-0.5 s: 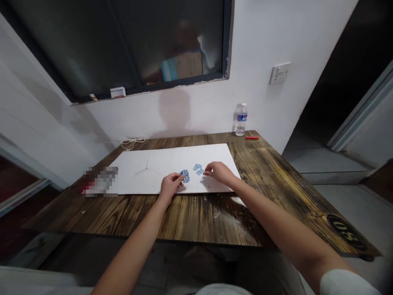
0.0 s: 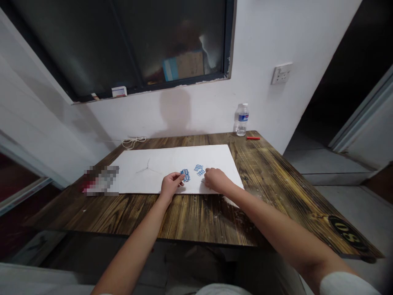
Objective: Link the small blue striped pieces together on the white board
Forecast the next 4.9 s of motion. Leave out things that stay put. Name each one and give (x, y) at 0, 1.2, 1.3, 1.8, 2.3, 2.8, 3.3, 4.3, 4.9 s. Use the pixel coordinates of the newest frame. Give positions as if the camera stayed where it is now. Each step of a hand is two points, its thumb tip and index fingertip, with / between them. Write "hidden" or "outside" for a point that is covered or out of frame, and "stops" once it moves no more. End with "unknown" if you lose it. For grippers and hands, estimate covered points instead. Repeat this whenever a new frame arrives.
stack of blue striped pieces: (185, 175) (191, 182) (192, 182) (186, 176) (186, 176) stops
small blue striped piece: (203, 180) (193, 180) (193, 180) hidden hidden hidden hidden hidden hidden
small blue striped piece: (201, 172) (201, 172) (201, 172) (201, 172) (203, 178) (204, 179) (204, 179) (192, 180) hidden
left hand: (185, 174)/(183, 177) (192, 182)/(190, 185) (192, 182)/(190, 185) (186, 175)/(184, 178) stops
right hand: (208, 180)/(209, 180) (191, 182)/(198, 185) (192, 182)/(199, 184) (205, 176)/(199, 172) (206, 179)/(204, 178) (208, 182)/(206, 178) (208, 181)/(205, 175) (191, 179)/(195, 182) (202, 175)/(200, 166)

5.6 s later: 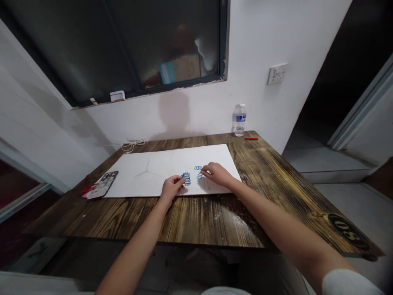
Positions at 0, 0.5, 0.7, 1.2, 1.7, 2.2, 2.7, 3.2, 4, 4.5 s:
small blue striped piece: (200, 175) (200, 177) (198, 177) (192, 175) (189, 179) hidden hidden hidden hidden hidden
small blue striped piece: (198, 168) (198, 168) (198, 168) (198, 168) (198, 168) (197, 168) (197, 169) (197, 169) (193, 184) (192, 184)
right hand: (202, 173)/(201, 174) (201, 181)/(201, 181) (202, 179)/(202, 180) (196, 177)/(192, 175) (192, 186)/(188, 182) (199, 171)/(197, 170) (199, 171)/(201, 167) (199, 172)/(199, 169) (196, 183)/(194, 185) (195, 182)/(195, 182)

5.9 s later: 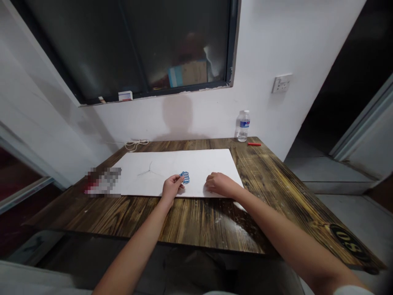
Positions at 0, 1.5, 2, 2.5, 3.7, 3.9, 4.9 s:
stack of blue striped pieces: (185, 178) (192, 182) (193, 183) (194, 186) (193, 186) (194, 185) (191, 189)
left hand: (185, 177)/(183, 179) (190, 181)/(188, 184) (194, 185)/(191, 185) (195, 188)/(197, 182) (196, 188)/(199, 181) (196, 188)/(198, 180) (198, 194)/(201, 187)
right hand: (208, 189)/(207, 190) (192, 181)/(195, 177) (195, 181)/(196, 183) (194, 184)/(197, 185) (192, 185)/(194, 178) (192, 185)/(192, 180) (194, 187)/(188, 195)

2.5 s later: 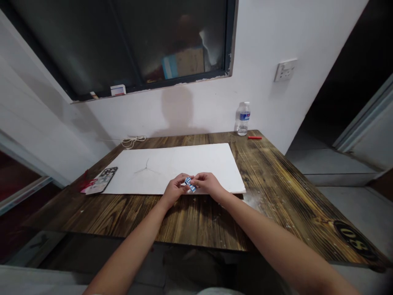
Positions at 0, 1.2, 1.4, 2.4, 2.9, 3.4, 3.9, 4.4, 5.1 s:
stack of blue striped pieces: (190, 184) (189, 184) (190, 183) (187, 188) (182, 176) (184, 177) (192, 184) (192, 184) (198, 168)
small blue striped piece: hidden (204, 209) (204, 209) (204, 209) (204, 209) (204, 209) (194, 184) hidden hidden
left hand: (191, 187)/(194, 180) (193, 186)/(195, 179) (192, 187)/(194, 177) (194, 193)/(197, 185) (182, 176)/(185, 172) (184, 176)/(187, 173) (192, 185)/(196, 182) (192, 183)/(196, 181) (201, 166)/(201, 168)
right hand: (190, 182)/(193, 184) (188, 184)/(190, 176) (188, 183)/(188, 178) (189, 186)/(184, 194) (200, 206)/(193, 191) (205, 210)/(201, 203) (194, 182)/(195, 181) (192, 184)/(190, 179) (201, 168)/(202, 166)

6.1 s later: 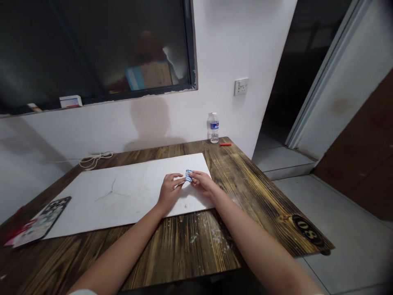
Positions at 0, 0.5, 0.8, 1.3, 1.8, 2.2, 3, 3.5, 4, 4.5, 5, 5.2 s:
stack of blue striped pieces: (189, 175) (184, 181) (186, 180) (187, 180) (187, 180) (186, 187) (187, 186) (180, 179) (183, 180) (183, 179) (186, 185) (192, 190)
left hand: (183, 183)/(187, 179) (180, 184)/(184, 177) (180, 184)/(182, 185) (181, 186)/(184, 187) (182, 187)/(186, 186) (176, 183)/(180, 179) (179, 185)/(183, 181) (188, 193)/(182, 181) (189, 199)/(194, 189) (182, 188)/(184, 185) (188, 195)/(191, 185) (188, 196)/(194, 193)
right hand: (189, 174)/(190, 173) (186, 179)/(186, 178) (186, 178)/(188, 177) (188, 177)/(190, 177) (187, 176)/(189, 176) (184, 184)/(185, 176) (189, 193)/(182, 181) (192, 190)/(186, 186) (189, 179)/(187, 181) (191, 189)/(188, 191) (186, 179)/(186, 189) (190, 181)/(187, 181)

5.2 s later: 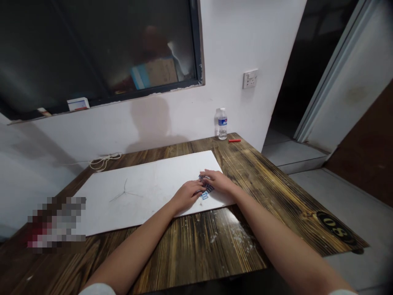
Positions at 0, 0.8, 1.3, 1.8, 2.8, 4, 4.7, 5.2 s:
stack of blue striped pieces: (206, 188) (192, 197) (206, 196) (199, 195) (203, 191) (190, 194) (202, 192) (196, 193)
left hand: (203, 194)/(209, 191) (190, 178)/(194, 175) (205, 206)/(211, 197) (186, 194)/(192, 194) (201, 214)/(206, 202) (187, 207)/(186, 193) (201, 203)/(204, 193) (181, 205)/(183, 197)
right hand: (204, 178)/(199, 179) (201, 205)/(191, 199) (205, 181)/(200, 178) (209, 185)/(207, 185) (205, 185)/(200, 182) (208, 191)/(204, 193) (207, 180)/(203, 180) (206, 189)/(201, 191)

